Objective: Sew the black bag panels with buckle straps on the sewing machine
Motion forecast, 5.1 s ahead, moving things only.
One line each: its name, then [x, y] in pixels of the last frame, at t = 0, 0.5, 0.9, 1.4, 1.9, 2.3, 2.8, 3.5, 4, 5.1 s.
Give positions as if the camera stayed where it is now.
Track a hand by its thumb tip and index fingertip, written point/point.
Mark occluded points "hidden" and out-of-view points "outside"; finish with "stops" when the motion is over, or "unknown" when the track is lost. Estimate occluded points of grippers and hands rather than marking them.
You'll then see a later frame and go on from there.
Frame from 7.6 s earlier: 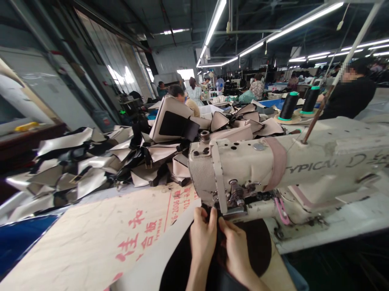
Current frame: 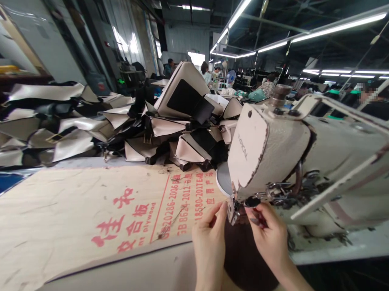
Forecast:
left hand: [227, 206]/[225, 201] [231, 206]/[231, 202] [230, 207]/[230, 202] [232, 207]/[232, 201] [232, 207]/[233, 202] [233, 206]/[233, 200] [233, 207]/[232, 202] [232, 206]/[232, 200] [232, 205]/[232, 201] [241, 226]/[238, 217]
right hand: [250, 213]/[251, 212] [249, 214]/[249, 213] [249, 214]/[249, 215] [248, 214]/[249, 213] [249, 214]/[248, 213] [248, 215]/[248, 213] [248, 212]/[246, 208] [245, 210]/[244, 208] [246, 210]/[245, 206] [248, 219]/[244, 220]

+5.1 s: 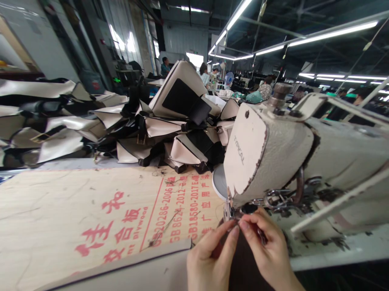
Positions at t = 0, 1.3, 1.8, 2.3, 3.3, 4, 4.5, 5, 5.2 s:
small thread snips: [261, 235] [258, 228] [257, 228] [257, 228] [249, 227] [236, 222] [307, 282] [299, 262] [290, 259]
left hand: [238, 235]/[235, 225] [229, 214]/[230, 210] [229, 214]/[231, 209] [229, 214]/[230, 209] [229, 212]/[233, 208] [226, 209]/[228, 204] unknown
right hand: [245, 227]/[241, 228] [248, 218]/[247, 223] [246, 217]/[245, 208] [246, 219]/[245, 208] [240, 219]/[242, 219] [245, 215]/[241, 213] [285, 286]/[264, 273] [270, 259]/[272, 272] [267, 254]/[269, 267]

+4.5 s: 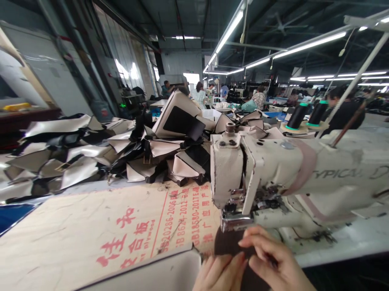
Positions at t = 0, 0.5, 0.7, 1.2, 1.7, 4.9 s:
beige and black leather bag: [155, 277] [155, 277] [155, 277] [155, 277] [155, 277] outside
small thread snips: [270, 259] [270, 247] [268, 248] [245, 228] [242, 231] hidden
right hand: [253, 261]/[243, 257] [247, 246]/[251, 257] [248, 244]/[253, 256] [239, 218]/[238, 219] [237, 220]/[236, 219] unknown

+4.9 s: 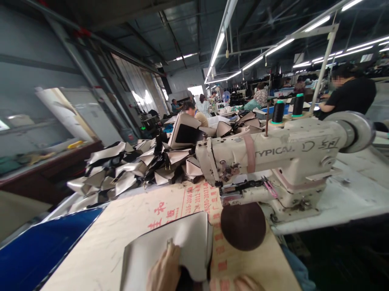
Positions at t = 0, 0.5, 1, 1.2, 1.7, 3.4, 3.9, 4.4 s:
beige and black leather bag: [170, 255] [208, 251] [222, 238] [225, 235] [229, 231] [231, 231] [236, 230] [233, 228]

